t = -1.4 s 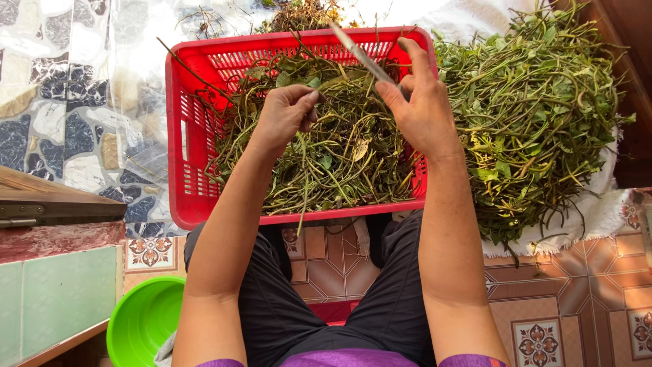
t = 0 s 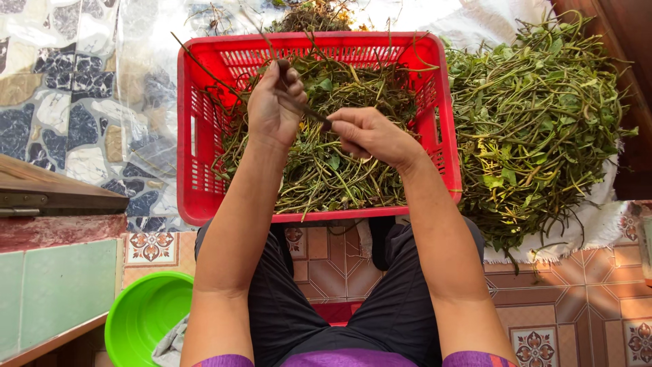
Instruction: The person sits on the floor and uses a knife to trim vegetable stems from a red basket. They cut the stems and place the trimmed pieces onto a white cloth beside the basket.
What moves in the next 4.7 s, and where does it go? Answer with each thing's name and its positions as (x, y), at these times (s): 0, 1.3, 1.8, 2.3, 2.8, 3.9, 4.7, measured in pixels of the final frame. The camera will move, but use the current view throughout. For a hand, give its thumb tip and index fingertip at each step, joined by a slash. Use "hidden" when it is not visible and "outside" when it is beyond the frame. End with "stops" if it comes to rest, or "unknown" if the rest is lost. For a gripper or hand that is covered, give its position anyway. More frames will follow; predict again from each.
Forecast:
black-handled knife: (311, 112) (508, 80) (355, 106) (356, 97) (357, 88) (424, 59) (405, 56)
long branching green stem: hidden hidden hidden (337, 114) (360, 89) (355, 57) (346, 69)
left hand: (271, 63)/(283, 66) (316, 190)/(308, 177) (347, 119)/(349, 116) (327, 124)/(323, 121) (349, 94)/(352, 92) (343, 69)/(347, 79) (307, 80)/(319, 90)
right hand: (334, 124)/(322, 126) (537, 47)/(510, 65) (356, 108)/(357, 93) (446, 54)/(480, 29) (377, 99)/(380, 80) (421, 67)/(417, 44) (407, 74)/(414, 62)

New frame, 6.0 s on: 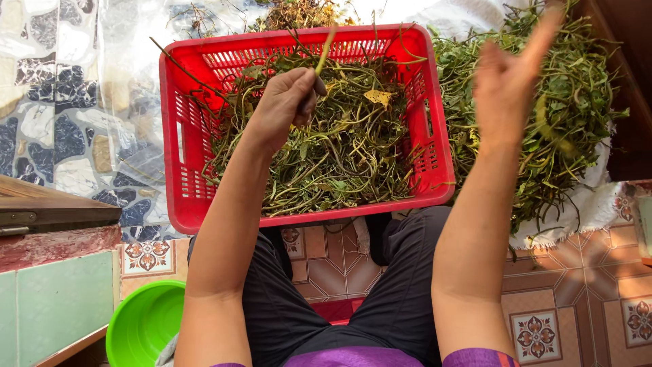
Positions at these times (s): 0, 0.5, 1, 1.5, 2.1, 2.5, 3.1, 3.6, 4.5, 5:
black-handled knife: hidden (352, 74) (422, 64) (497, 53) (396, 60) (383, 55) (338, 89) (348, 95) (337, 79) (329, 116)
long branching green stem: (320, 63) (352, 82) (354, 89) hidden hidden hidden hidden hidden hidden hidden
curved dark stem with leaves: hidden hidden hidden hidden (318, 58) (318, 79) (324, 95) hidden hidden hidden
short leafy sprig: hidden hidden hidden hidden hidden hidden hidden hidden (282, 91) (371, 100)
left hand: (315, 78)/(322, 101) (324, 99)/(334, 108) (348, 97)/(354, 102) (335, 161)/(340, 160) (305, 61)/(316, 66) (311, 79)/(318, 92) (318, 100)/(320, 94) (321, 101)/(314, 97) (301, 126)/(299, 130) (326, 125)/(329, 118)
right hand: (474, 58)/(526, 17) (366, 92)/(376, 81) (441, 69)/(466, 43) (481, 49)/(519, 42) (401, 75)/(392, 49) (389, 64)/(377, 50) (352, 96)/(341, 91) (356, 90)/(345, 97) (343, 94)/(335, 80) (338, 124)/(341, 105)

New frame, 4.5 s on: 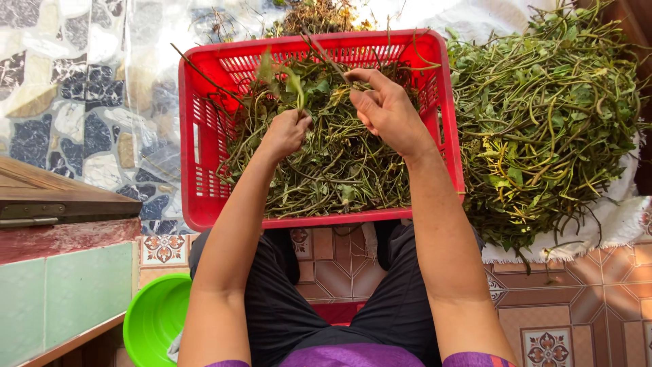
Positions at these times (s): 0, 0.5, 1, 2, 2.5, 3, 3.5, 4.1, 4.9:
black-handled knife: (344, 77) (336, 115) (497, 42) (355, 93) (342, 96) (330, 99) (390, 64) (376, 92) (445, 52)
short leafy sprig: (293, 87) (379, 100) (639, 94) hidden hidden hidden hidden hidden hidden
slender brownish-green stem: hidden hidden (339, 88) (381, 86) (322, 119) (313, 84) (361, 103) (357, 87) hidden
left hand: (311, 122)/(309, 126) (334, 123)/(337, 116) (330, 101)/(336, 105) (341, 104)/(348, 109) (305, 79)/(317, 82) (294, 77)/(308, 79) (351, 111)/(354, 111) (357, 82)/(360, 80) (323, 40)/(326, 44)
right hand: (350, 93)/(344, 78) (344, 123)/(348, 104) (472, 41)/(529, 17) (363, 93)/(379, 73) (377, 87)/(375, 74) (336, 105)/(331, 114) (396, 79)/(406, 81) (381, 95)/(370, 92) (450, 52)/(449, 36)

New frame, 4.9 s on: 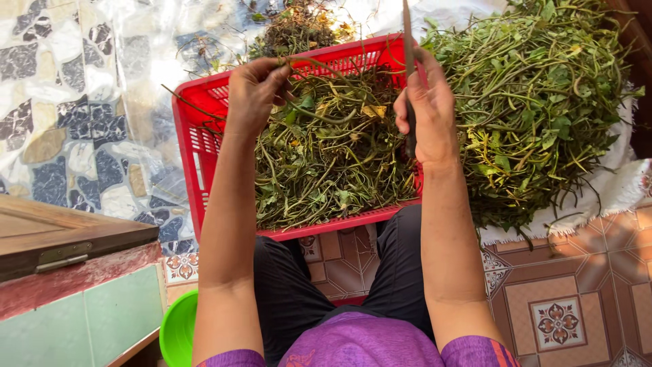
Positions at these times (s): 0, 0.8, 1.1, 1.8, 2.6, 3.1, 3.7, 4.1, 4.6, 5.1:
black-handled knife: (410, 71) (459, 50) hidden hidden hidden hidden (380, 68) (314, 103) (468, 52) (421, 66)
curved green stem: (304, 63) (330, 134) (309, 104) (311, 99) (389, 69) hidden hidden hidden hidden hidden
leafy green stem: hidden hidden hidden hidden hidden (310, 115) (320, 100) (325, 109) (331, 122) (369, 74)
left hand: (287, 69)/(292, 71) (296, 110)/(304, 109) (303, 115)/(307, 115) (285, 108)/(291, 107) (278, 129)/(267, 123) (307, 135)/(313, 132) (296, 125)/(300, 128) (300, 118)/(309, 118) (319, 132)/(326, 137) (319, 133)/(313, 123)
right hand: (412, 77)/(413, 50) (443, 60)/(485, 47) (331, 119)/(341, 72) (332, 96)/(328, 93) (397, 74)/(409, 71) (359, 89)/(367, 69) (376, 78)/(389, 57) (329, 119)/(333, 105) (445, 56)/(476, 50) (386, 84)/(407, 72)

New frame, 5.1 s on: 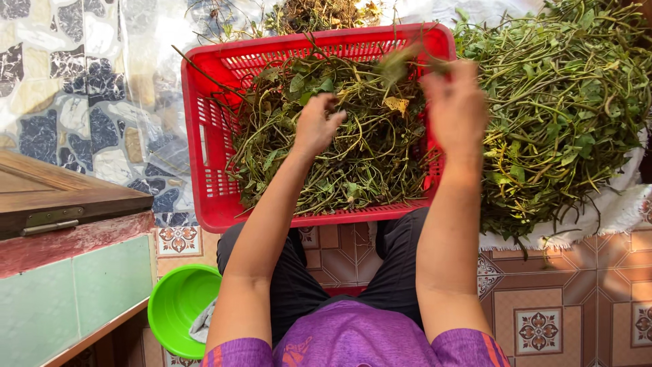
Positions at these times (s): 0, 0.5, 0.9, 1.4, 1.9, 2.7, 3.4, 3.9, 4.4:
black-handled knife: (472, 60) (420, 69) (396, 77) (357, 112) (399, 72) (437, 61) (483, 46) (448, 86) (461, 81)
thin green stalk: hidden hidden (356, 123) (345, 114) (373, 111) hidden hidden hidden hidden
long arched green stem: hidden hidden hidden hidden hidden hidden (374, 94) (360, 53) (360, 51)
left hand: (344, 117)/(338, 105) (341, 143)/(333, 135) (345, 131)/(348, 129) (325, 99)/(334, 106) (355, 123)/(355, 128) (330, 134)/(328, 119) (359, 102)/(356, 99) (312, 99)/(314, 98) (280, 99)/(287, 98)
right hand: (430, 76)/(455, 65) (413, 80)/(430, 61) (392, 93)/(400, 71) (371, 124)/(369, 115) (416, 77)/(430, 74) (497, 64)/(527, 58) (476, 64)/(501, 37) (458, 94)/(449, 53) (466, 91)/(452, 59)

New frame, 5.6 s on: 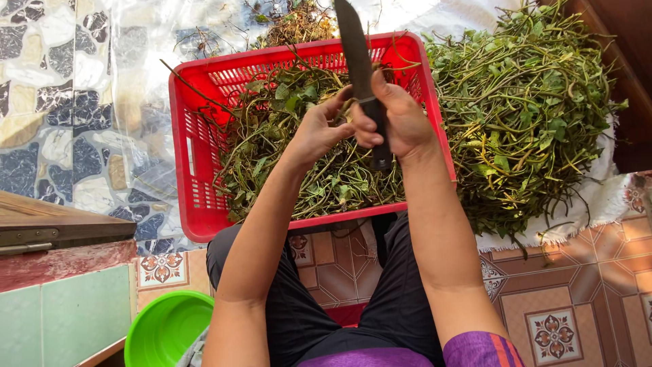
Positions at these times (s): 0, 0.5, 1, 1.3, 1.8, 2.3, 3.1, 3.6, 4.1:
black-handled knife: (364, 87) (331, 101) (377, 75) (342, 98) (379, 77) (413, 57) (374, 90) (370, 95) (391, 77)
long arched green stem: (346, 104) (288, 76) (274, 73) (345, 83) hidden hidden hidden hidden hidden
thin yellow-green stalk: hidden hidden hidden hidden hidden hidden (351, 102) (351, 105) (368, 92)
left hand: (357, 122)/(357, 108) (294, 81)/(301, 81) (289, 80)/(297, 84) (337, 105)/(340, 96) (341, 135)/(338, 131) (347, 152)/(338, 148) (339, 120)/(343, 126) (332, 113)/(338, 124) (295, 105)/(292, 105)
right hand: (386, 69)/(351, 96) (339, 98)/(328, 86) (368, 76)/(384, 61) (349, 98)/(331, 88) (478, 48)/(548, 36) (406, 64)/(432, 38) (376, 104)/(393, 54) (369, 106)/(377, 81) (391, 91)/(391, 74)

